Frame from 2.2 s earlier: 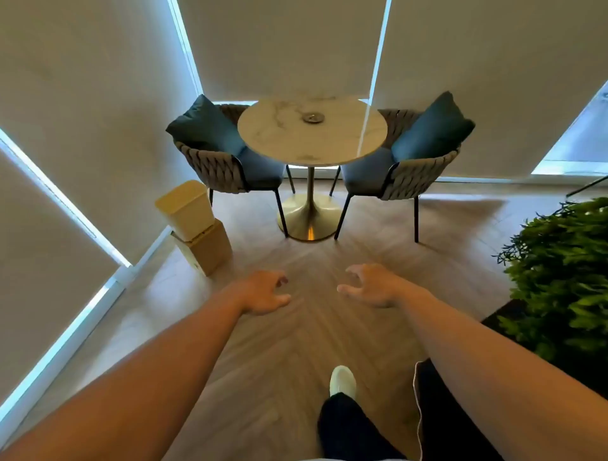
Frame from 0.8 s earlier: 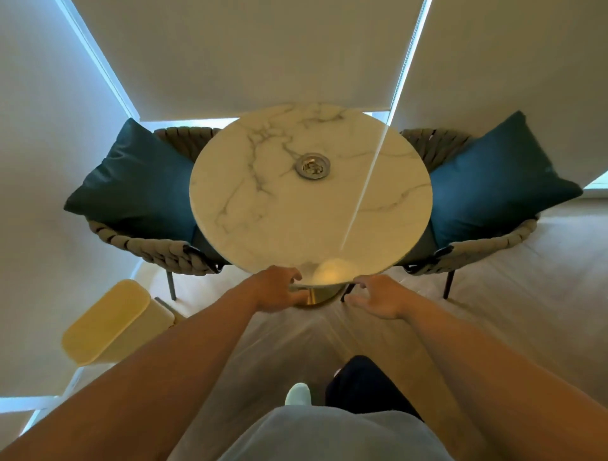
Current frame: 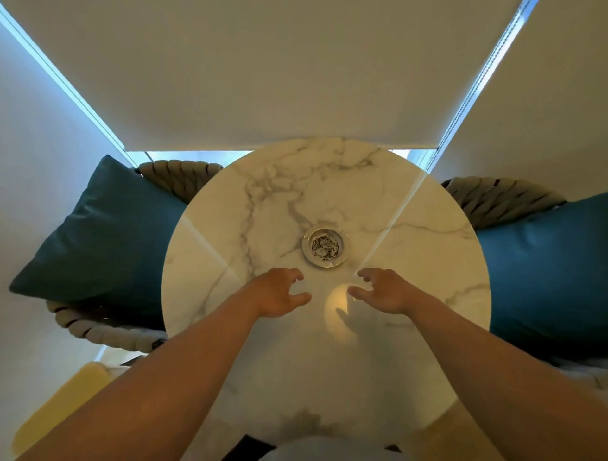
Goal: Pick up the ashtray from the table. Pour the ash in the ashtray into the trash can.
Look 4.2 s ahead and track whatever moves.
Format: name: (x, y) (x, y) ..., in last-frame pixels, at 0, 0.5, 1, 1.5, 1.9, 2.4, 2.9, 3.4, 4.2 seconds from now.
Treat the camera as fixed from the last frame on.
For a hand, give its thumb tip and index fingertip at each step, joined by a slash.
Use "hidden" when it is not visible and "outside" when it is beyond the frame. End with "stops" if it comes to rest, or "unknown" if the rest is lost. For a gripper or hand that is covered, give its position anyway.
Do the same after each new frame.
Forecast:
round metal ashtray: (325, 247) (323, 245) (326, 246) (324, 244) (320, 243) (312, 267) (288, 306) (251, 391) outside
left hand: (311, 295)/(300, 277) (307, 262)/(300, 229) (318, 268)/(313, 225) (320, 265)/(312, 224) (312, 273)/(308, 219) (296, 309)/(297, 231) (256, 351)/(274, 264) outside/(192, 399) outside
right hand: (348, 288)/(360, 273) (328, 271)/(341, 250) (333, 270)/(343, 227) (328, 271)/(337, 228) (325, 274)/(333, 223) (341, 236)/(335, 251) (315, 273)/(309, 297) (270, 359)/(273, 383) outside

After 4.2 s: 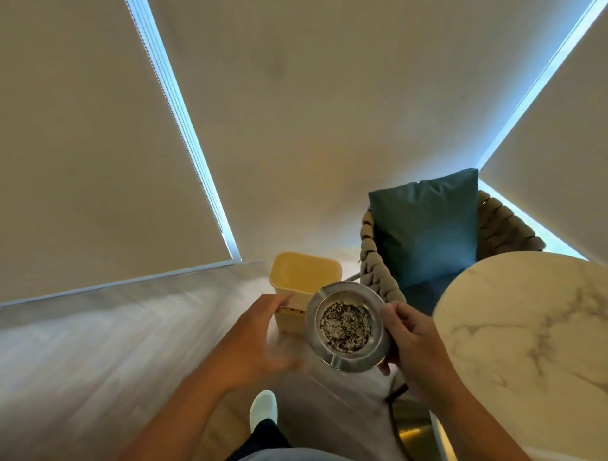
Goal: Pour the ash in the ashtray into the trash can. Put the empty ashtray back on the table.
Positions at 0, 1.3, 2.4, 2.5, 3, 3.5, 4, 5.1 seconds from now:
round metal ashtray: (348, 326) (311, 267) (312, 266) (310, 268) (309, 270) (318, 268) (309, 266) (320, 245)
left hand: (310, 366)/(297, 293) (281, 290)/(289, 247) (281, 290)/(288, 247) (281, 290)/(288, 247) (281, 290)/(288, 247) (284, 290)/(289, 248) (303, 281)/(306, 251) (302, 270)/(318, 224)
right hand: (382, 313)/(369, 325) (325, 266)/(320, 269) (316, 276)/(319, 279) (317, 278)/(319, 279) (315, 278)/(318, 281) (327, 272)/(326, 275) (322, 270)/(321, 272) (309, 272)/(341, 229)

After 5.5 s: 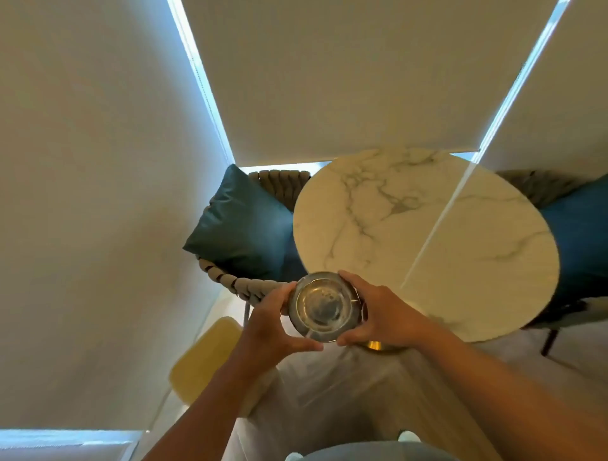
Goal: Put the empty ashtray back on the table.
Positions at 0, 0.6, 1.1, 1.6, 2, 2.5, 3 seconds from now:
round metal ashtray: (325, 306) (473, 270) (432, 225) (419, 225) (416, 222) stops
left hand: (326, 341)/(306, 282) (479, 304)/(451, 246) (434, 248)/(426, 209) (427, 236)/(412, 216) (422, 238)/(404, 212) (422, 234)/(399, 214) (419, 235)/(403, 210)
right hand: (334, 344)/(330, 270) (488, 305)/(479, 243) (437, 250)/(442, 212) (425, 244)/(427, 219) (422, 240)/(427, 211) stops

